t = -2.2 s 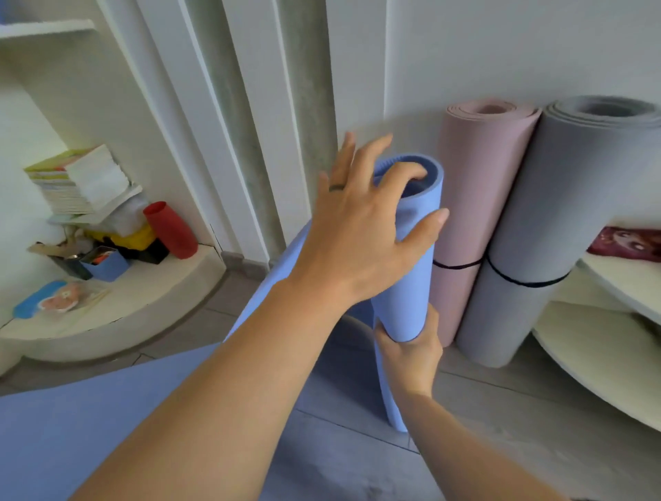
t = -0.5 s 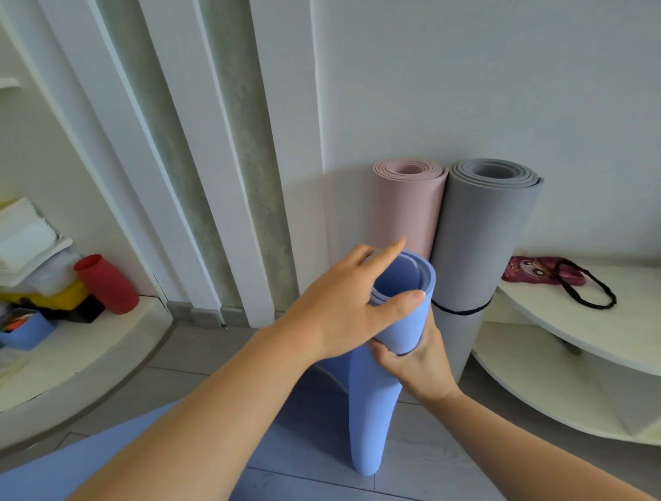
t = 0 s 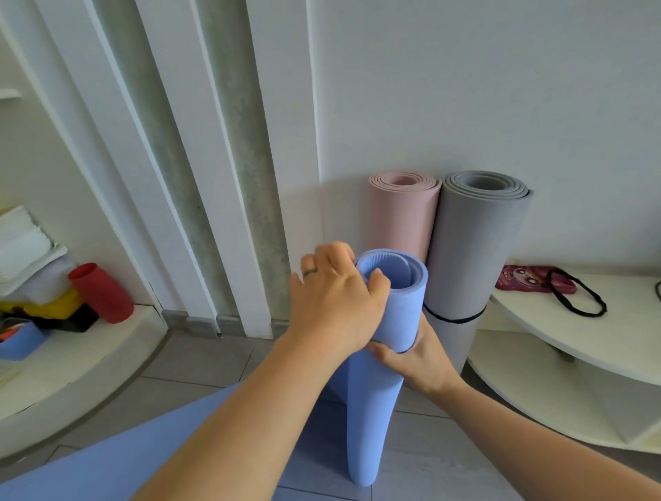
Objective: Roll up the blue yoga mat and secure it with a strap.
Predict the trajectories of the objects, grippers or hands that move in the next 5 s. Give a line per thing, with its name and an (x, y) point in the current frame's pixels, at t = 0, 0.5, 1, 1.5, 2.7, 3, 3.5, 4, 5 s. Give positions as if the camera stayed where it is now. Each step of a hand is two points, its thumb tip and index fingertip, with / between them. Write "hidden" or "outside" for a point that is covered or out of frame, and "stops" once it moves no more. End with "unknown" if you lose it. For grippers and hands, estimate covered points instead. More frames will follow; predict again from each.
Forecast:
blue yoga mat: (376, 374) (371, 378) (376, 373) (380, 372) (391, 379) (388, 373) (383, 335) (371, 395) (346, 420)
left hand: (373, 265)/(351, 264) (385, 234)/(360, 269) (399, 252)/(376, 277) (400, 235)/(376, 250) (382, 288)/(401, 299) (358, 289)/(332, 270) (310, 268)/(371, 205) (307, 288)/(352, 278) (290, 289)/(298, 302)
right hand: (366, 344)/(378, 293) (363, 353)/(366, 297) (399, 290)/(363, 300) (402, 292)/(371, 301) (385, 288)/(399, 287) (381, 270)/(406, 276) (387, 218)/(405, 238) (392, 283)/(407, 287) (330, 298)/(331, 310)

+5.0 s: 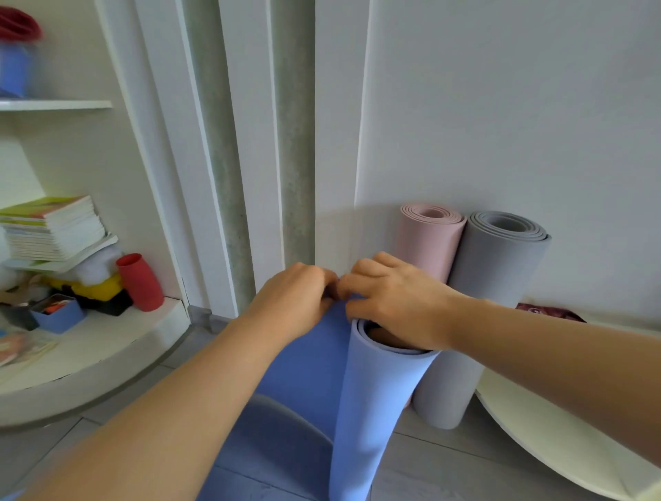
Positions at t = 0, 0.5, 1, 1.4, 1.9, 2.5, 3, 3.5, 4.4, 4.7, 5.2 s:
blue yoga mat: (372, 408) (366, 382) (369, 372) (370, 364) (368, 357) (367, 356) (376, 354) (379, 354) (344, 380) (340, 390) (344, 401)
left hand: (332, 293)/(338, 305) (326, 284)/(336, 292) (325, 309)/(369, 300) (336, 293)/(368, 289) (337, 295)/(342, 308) (377, 285)/(347, 309) (368, 287)/(354, 300) (330, 302)/(332, 316) (341, 269)/(341, 283) (334, 294)/(314, 267) (336, 311)/(308, 317)
right hand: (369, 304)/(367, 315) (376, 277)/(369, 280) (371, 287)/(376, 284) (380, 281)/(375, 269) (400, 278)/(403, 280) (392, 270)/(395, 277) (362, 289)/(360, 279) (377, 269)/(377, 263) (371, 285)/(379, 299) (381, 300)/(383, 322) (357, 317)/(355, 294)

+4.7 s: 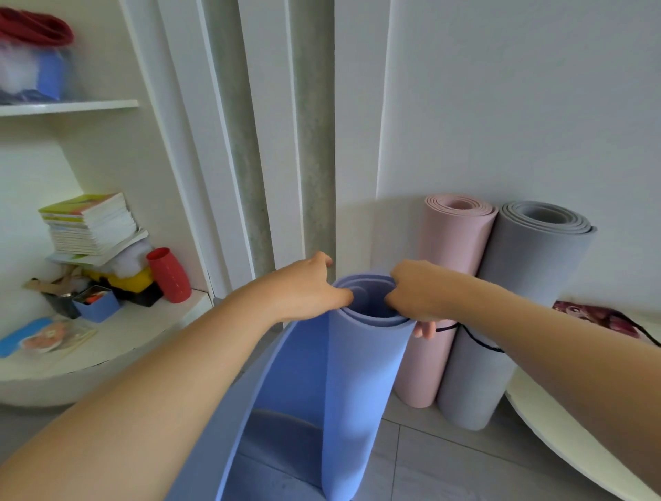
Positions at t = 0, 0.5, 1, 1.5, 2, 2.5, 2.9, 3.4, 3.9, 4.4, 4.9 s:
blue yoga mat: (358, 390) (362, 402) (368, 402) (357, 380) (351, 382) (353, 389) (356, 387) (350, 403) (361, 400) (359, 403) (365, 404)
left hand: (352, 291)/(332, 262) (355, 309)/(325, 315) (315, 330)/(307, 346) (308, 287)/(382, 256) (341, 276)/(327, 294) (342, 280)/(333, 264) (286, 309)/(323, 269) (289, 296)/(321, 297) (323, 292)/(335, 290) (315, 289)/(326, 291) (387, 349)/(361, 338)
right hand: (402, 298)/(404, 321) (376, 316)/(375, 290) (367, 293)/(366, 281) (369, 268)/(365, 252) (367, 285)/(379, 285) (341, 294)/(350, 293) (345, 279)/(352, 276) (360, 307)/(377, 302) (343, 296)/(338, 277) (340, 291)/(339, 275) (352, 295)/(362, 285)

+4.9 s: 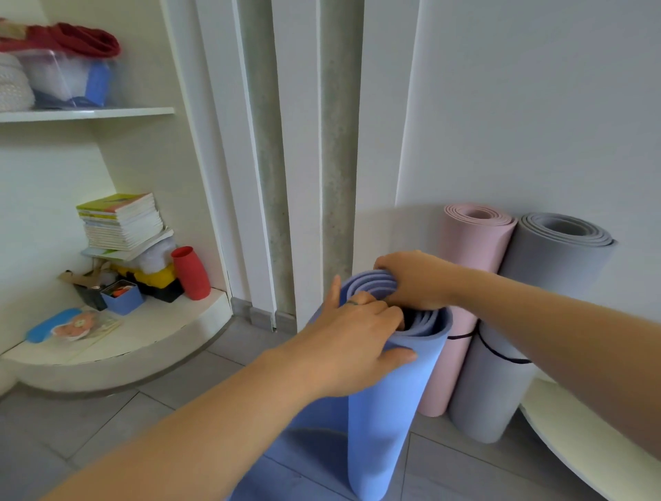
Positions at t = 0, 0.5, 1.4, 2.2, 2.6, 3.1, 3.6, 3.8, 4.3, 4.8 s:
blue yoga mat: (384, 398) (394, 391) (405, 392) (387, 365) (374, 367) (389, 384) (401, 378) (400, 382) (440, 379) (473, 369)
left hand: (408, 347)/(383, 335) (423, 350)/(394, 338) (447, 342)/(438, 308) (360, 292)/(390, 273) (363, 267)/(355, 270) (371, 297)/(375, 300) (401, 286)/(383, 295) (392, 291)/(385, 301) (418, 283)/(410, 290) (446, 277)/(439, 286)
right hand: (374, 295)/(383, 287) (448, 289)/(443, 310) (410, 286)/(414, 286) (410, 270)/(412, 268) (399, 271)/(400, 269) (386, 303)/(389, 299) (418, 281)/(432, 287) (424, 284)/(433, 293) (428, 288)/(445, 288) (469, 272)/(477, 275)

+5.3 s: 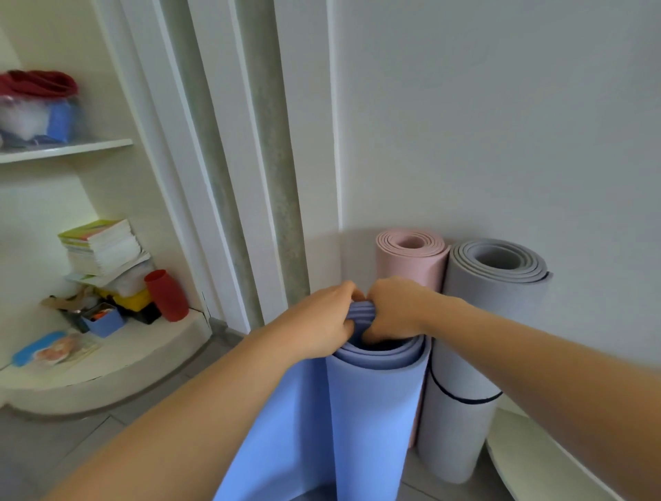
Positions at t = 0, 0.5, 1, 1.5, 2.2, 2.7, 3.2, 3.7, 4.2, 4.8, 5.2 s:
blue yoga mat: (372, 415) (334, 394) (320, 380) (307, 387) (319, 389) (312, 409) (302, 404) (319, 417) (341, 403) (340, 399) (343, 421)
left hand: (350, 316)/(362, 304) (328, 309)/(315, 310) (310, 299)/(307, 298) (284, 306)/(280, 309) (300, 314)/(287, 293) (312, 307)/(320, 288) (279, 321)/(262, 329) (310, 325)/(310, 322) (289, 319)/(273, 335) (327, 321)/(301, 329) (323, 322)/(320, 326)
right hand: (362, 333)/(381, 325) (360, 309)/(371, 307) (317, 301)/(327, 298) (313, 299)/(326, 298) (316, 294)/(322, 290) (330, 324)/(339, 317) (323, 306)/(329, 310) (319, 324)/(322, 319) (361, 304)/(364, 293) (358, 297)/(371, 276) (335, 331)/(349, 314)

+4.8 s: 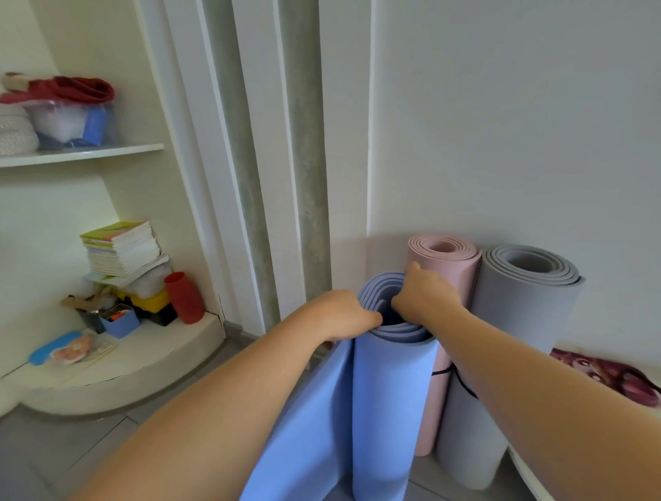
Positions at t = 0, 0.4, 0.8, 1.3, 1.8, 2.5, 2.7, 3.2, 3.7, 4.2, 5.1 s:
blue yoga mat: (388, 393) (396, 413) (404, 403) (433, 420) (444, 412) (383, 405) (379, 410) (383, 415) (362, 412) (363, 402) (394, 385)
left hand: (376, 317)/(355, 324) (372, 318)/(370, 322) (390, 322)/(364, 333) (415, 337)/(407, 326) (371, 320)/(359, 334) (343, 320)/(374, 298) (356, 356)/(383, 308) (371, 381)/(363, 340) (341, 332)/(325, 296) (358, 340)/(336, 312) (423, 308)/(397, 298)
right hand: (399, 296)/(410, 277) (384, 327)/(395, 312) (405, 309)/(419, 302) (413, 338)/(407, 317) (441, 317)/(449, 308) (373, 305)/(387, 297) (371, 309)/(390, 303) (367, 317)/(384, 312) (377, 393)/(377, 376) (392, 359)/(389, 347) (422, 323)/(406, 286)

